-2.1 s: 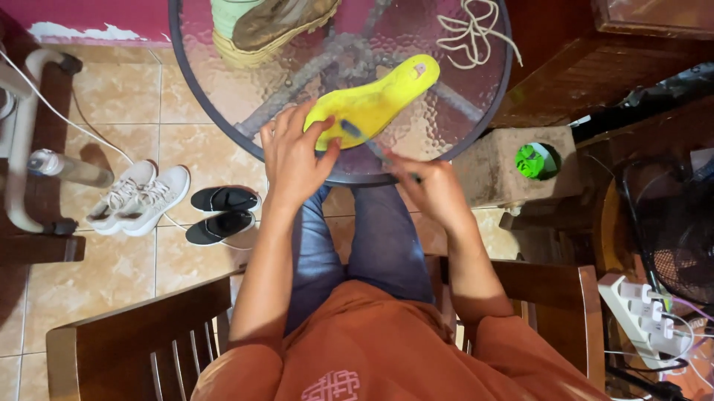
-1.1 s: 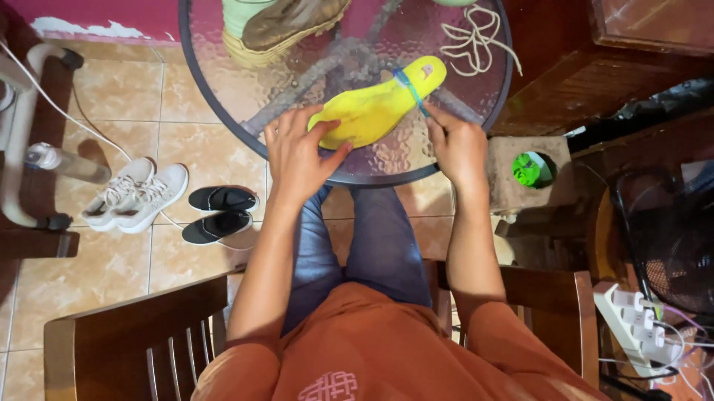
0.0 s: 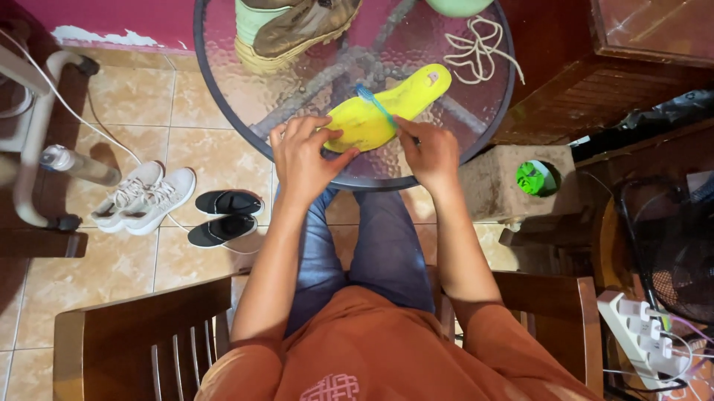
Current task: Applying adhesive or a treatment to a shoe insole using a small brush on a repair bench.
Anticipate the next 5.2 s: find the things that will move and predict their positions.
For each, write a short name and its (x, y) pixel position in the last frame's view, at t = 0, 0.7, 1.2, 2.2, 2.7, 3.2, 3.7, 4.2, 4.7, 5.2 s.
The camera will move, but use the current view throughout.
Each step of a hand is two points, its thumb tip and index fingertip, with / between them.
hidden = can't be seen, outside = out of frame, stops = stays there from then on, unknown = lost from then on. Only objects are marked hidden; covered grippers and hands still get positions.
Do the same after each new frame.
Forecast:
blue toothbrush: (386, 115) (371, 130) (379, 130) (384, 113) (380, 121) (380, 146) (428, 113) (427, 111) (370, 131) (359, 137)
right hand: (401, 136)/(394, 125) (387, 149)/(382, 139) (395, 155)/(387, 154) (397, 137)/(393, 122) (393, 142)/(386, 127) (396, 166)/(387, 165) (434, 136)/(427, 131) (436, 133)/(431, 120) (388, 151)/(386, 151) (381, 160)/(370, 145)

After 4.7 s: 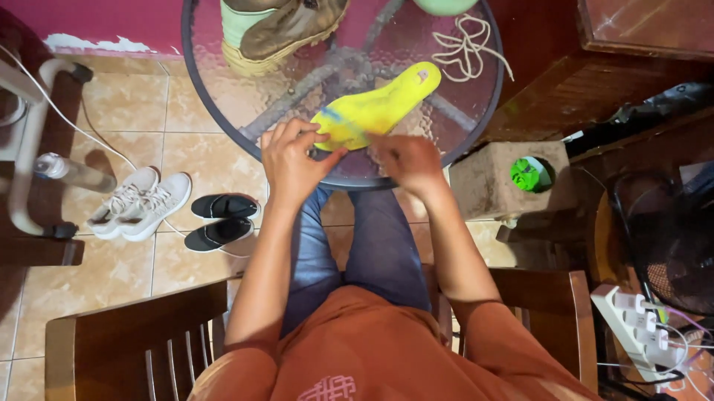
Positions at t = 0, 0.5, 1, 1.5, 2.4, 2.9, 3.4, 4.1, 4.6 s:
blue toothbrush: (359, 131) (349, 137) (351, 138) (370, 125) (414, 116) (413, 105) (413, 107) (404, 127) (406, 131)
left hand: (344, 149)/(327, 141) (343, 148)/(327, 140) (344, 150)/(328, 141) (343, 149)/(328, 140) (346, 150)/(330, 141) (344, 149)/(328, 140) (343, 147)/(327, 138) (341, 117)/(339, 103) (340, 124)/(334, 119)
right hand: (378, 151)/(376, 151) (371, 160)/(360, 146) (369, 158)/(363, 152) (382, 145)/(380, 145) (427, 138)/(421, 122) (427, 131)/(418, 118) (425, 130)/(418, 117) (420, 147)/(413, 129) (418, 151)/(413, 139)

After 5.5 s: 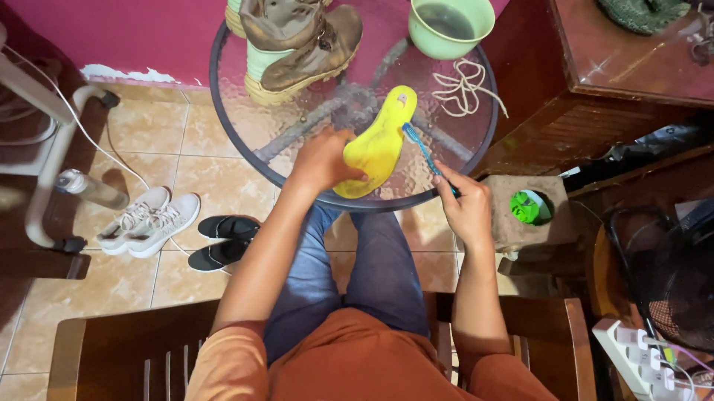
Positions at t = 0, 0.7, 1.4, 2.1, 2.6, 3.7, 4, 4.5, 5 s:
yellow shoe insole: (379, 143) (361, 162) (338, 160) stops
blue toothbrush: (427, 156) (445, 151) (436, 159) (423, 155) (416, 145) (386, 143) (387, 153) (401, 144) (418, 140)
left hand: (363, 178)/(353, 141) (394, 188)/(378, 180) (375, 189)/(364, 165) (386, 198)/(365, 163) stops
right hand: (437, 178)/(434, 164) (453, 177)/(453, 162) (445, 183)/(445, 168) (433, 176)/(427, 171) (424, 164)/(421, 159) (394, 168)/(399, 170) (396, 176)/(395, 180) (406, 163)/(406, 166) (427, 161)/(423, 153)

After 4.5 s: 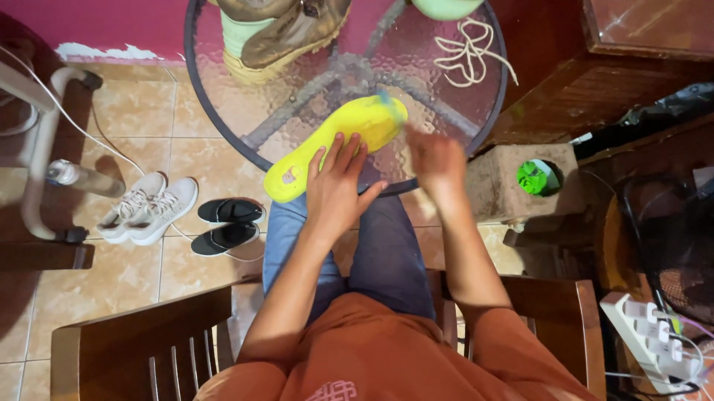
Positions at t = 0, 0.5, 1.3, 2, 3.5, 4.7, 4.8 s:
blue toothbrush: (400, 120) (419, 116) (417, 131) (395, 152) (403, 164) (424, 153) (436, 155)
left hand: (386, 185)/(365, 146) (385, 184)/(365, 147) (386, 183)/(364, 147) (386, 183)/(363, 148) (365, 176)/(353, 154) stops
right hand: (407, 141)/(406, 145) (429, 139)/(425, 129) (427, 153)/(423, 146) (409, 171)/(404, 165) (411, 180)/(409, 172) (432, 179)/(429, 166) (444, 178)/(440, 163)

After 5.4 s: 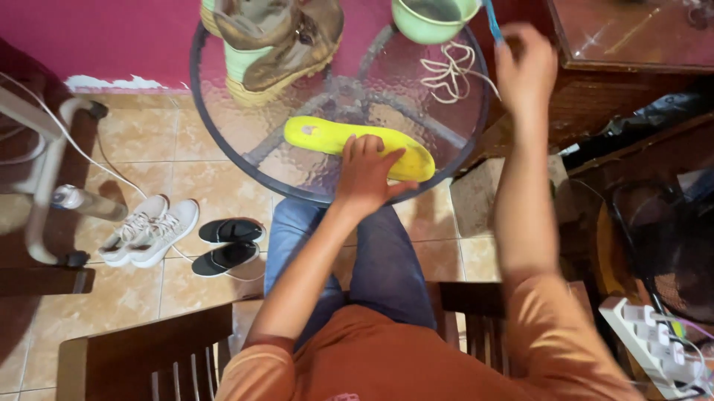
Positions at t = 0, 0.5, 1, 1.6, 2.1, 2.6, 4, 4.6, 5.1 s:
yellow shoe insole: (360, 143) (361, 140) (354, 130) (357, 135) (398, 135) (375, 131) (372, 129) stops
blue toothbrush: (494, 25) (465, 3) (466, 10) (479, 30) (475, 75) (412, 145) (424, 121) (431, 101) (443, 97)
left hand: (419, 185)/(402, 151) (414, 182)/(401, 152) (396, 174)/(413, 153) (419, 187)/(410, 159) (350, 174)/(367, 167) (351, 171)/(331, 151) (340, 171)/(334, 150) stops
right hand: (505, 45)/(501, 33) (482, 14)/(485, 16) (483, 12)/(477, 11) (489, 38)/(487, 31) (488, 92)/(485, 82) (426, 167)/(420, 155) (430, 137)/(432, 143) (445, 111)/(433, 104) (453, 119)/(449, 106)

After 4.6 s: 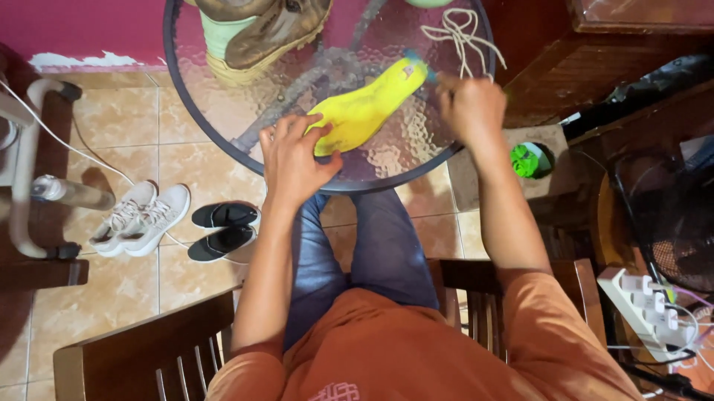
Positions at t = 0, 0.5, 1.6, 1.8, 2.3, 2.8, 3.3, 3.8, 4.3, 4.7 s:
yellow shoe insole: (367, 108) (370, 104) (331, 118) stops
blue toothbrush: (432, 75) (445, 69) (413, 85) (403, 84) (401, 88) (403, 95) (411, 100) (412, 108) (432, 103) (415, 104)
left hand: (334, 153)/(329, 132) (337, 158)/(329, 135) (394, 146)/(377, 108) stops
right hand: (448, 85)/(435, 78) (457, 94)/(451, 79) (424, 101)/(420, 89) (422, 102)/(418, 98) (418, 104)/(412, 94) (417, 111)/(414, 101) (427, 119)/(421, 108) (430, 130)/(425, 122) (448, 127)/(446, 125) (431, 122)/(427, 114)

